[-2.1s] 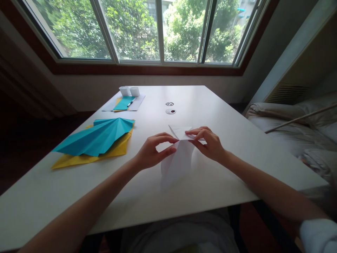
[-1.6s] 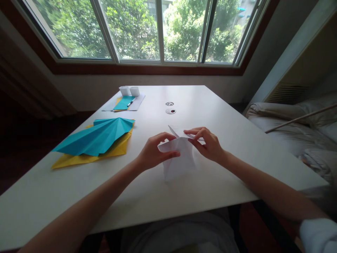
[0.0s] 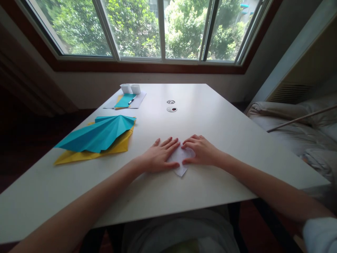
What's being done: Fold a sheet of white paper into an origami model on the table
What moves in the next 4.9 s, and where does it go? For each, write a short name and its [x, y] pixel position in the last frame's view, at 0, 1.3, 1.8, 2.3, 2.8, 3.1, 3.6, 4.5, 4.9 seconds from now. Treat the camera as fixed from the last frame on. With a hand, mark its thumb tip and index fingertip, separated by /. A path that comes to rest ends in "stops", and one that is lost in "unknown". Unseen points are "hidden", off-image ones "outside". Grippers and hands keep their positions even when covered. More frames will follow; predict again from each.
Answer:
white origami paper: [181, 157] [174, 144] [184, 153] [182, 154] [181, 153] [183, 151] [186, 153] stops
left hand: [179, 165]/[181, 144] [166, 150]/[168, 143] [178, 169]/[189, 163] [176, 161]/[182, 157] [177, 161]/[174, 140] [178, 160]/[173, 144] [184, 173]/[183, 154] [186, 174]/[184, 157] [186, 174]/[184, 157]
right hand: [183, 163]/[182, 149] [186, 153]/[186, 151] [189, 148]/[182, 139] [188, 156]/[180, 143] [187, 163]/[184, 139] [190, 154]/[189, 138] [192, 144]/[192, 140] [192, 145]/[191, 147] [192, 146]/[189, 146]

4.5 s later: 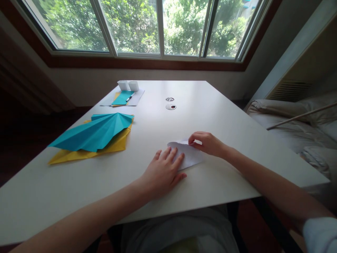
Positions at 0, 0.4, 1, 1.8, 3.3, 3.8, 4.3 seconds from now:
left hand: [185, 173]/[184, 155] [185, 173]/[183, 155] [184, 171]/[184, 156] [186, 176]/[185, 156] [186, 176]/[179, 154] [186, 178]/[175, 159] [184, 178]/[174, 158]
right hand: [192, 143]/[190, 145] [192, 145]/[189, 145] [191, 146]/[197, 146] [194, 149]/[187, 151] [176, 145]/[176, 146] [175, 147]/[175, 148] [177, 150]/[175, 150]

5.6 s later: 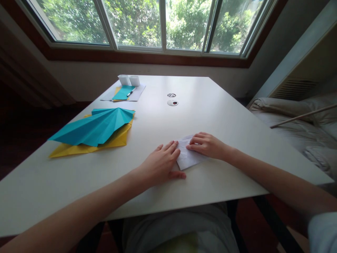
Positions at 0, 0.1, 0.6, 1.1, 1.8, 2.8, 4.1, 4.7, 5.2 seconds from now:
left hand: [187, 178]/[179, 154] [187, 177]/[179, 154] [188, 178]/[179, 155] [188, 178]/[179, 154] [189, 177]/[179, 154] [188, 179]/[182, 146] [187, 177]/[180, 145] [179, 164]/[179, 155] [174, 154]/[182, 151]
right hand: [191, 149]/[188, 149] [192, 149]/[188, 149] [197, 148]/[190, 148] [198, 151]/[193, 151] [198, 151]/[194, 152] [198, 152]/[192, 152] [197, 152]/[200, 148] [196, 163]/[187, 150] [204, 165]/[189, 151]

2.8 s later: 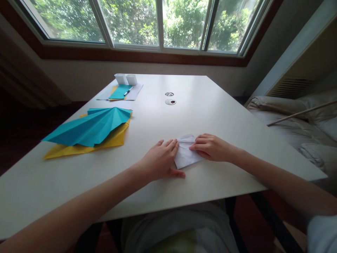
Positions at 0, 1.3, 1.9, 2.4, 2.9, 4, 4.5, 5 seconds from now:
left hand: [186, 178]/[180, 145] [185, 175]/[178, 144] [177, 163]/[177, 154] [172, 154]/[180, 150] [171, 162]/[179, 151] [174, 158]/[179, 151] [180, 160]/[182, 151] [182, 161]/[183, 152]
right hand: [196, 151]/[190, 151] [195, 150]/[198, 147] [195, 162]/[185, 149] [202, 163]/[187, 150] [203, 163]/[190, 151] [197, 151]/[190, 154] [188, 147]/[190, 145] [188, 141]/[189, 143]

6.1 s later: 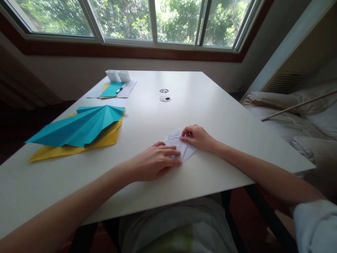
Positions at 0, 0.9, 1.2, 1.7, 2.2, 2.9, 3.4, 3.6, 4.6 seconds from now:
white origami paper: [182, 147] [182, 146] [179, 144] [177, 147] [178, 146] [179, 147] [181, 136] [185, 133] [182, 144]
left hand: [170, 166]/[182, 167] [169, 171]/[182, 169] [169, 167]/[173, 167] [165, 148]/[165, 149] [167, 146]/[165, 139] [170, 148]/[168, 147] [167, 142]/[168, 133] [166, 140]/[167, 133] [183, 173]/[182, 153]
right hand: [181, 139]/[183, 139] [186, 135]/[190, 130] [188, 138]/[180, 138] [185, 147]/[181, 141] [184, 145]/[186, 133] [186, 147]/[189, 136] [188, 138]/[188, 135] [192, 133]/[192, 134] [185, 137]/[186, 129]

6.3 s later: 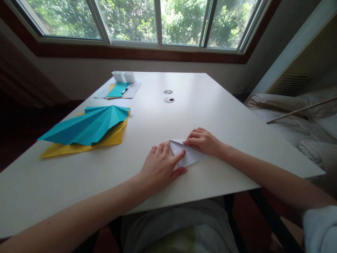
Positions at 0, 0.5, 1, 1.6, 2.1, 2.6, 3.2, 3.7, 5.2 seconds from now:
right hand: [187, 144]/[185, 145] [188, 145]/[184, 145] [189, 146]/[185, 146] [196, 145]/[192, 147] [196, 146]/[192, 149] [197, 147]/[192, 149] [197, 147]/[192, 149] [197, 147]/[192, 149] [188, 145]/[184, 145]

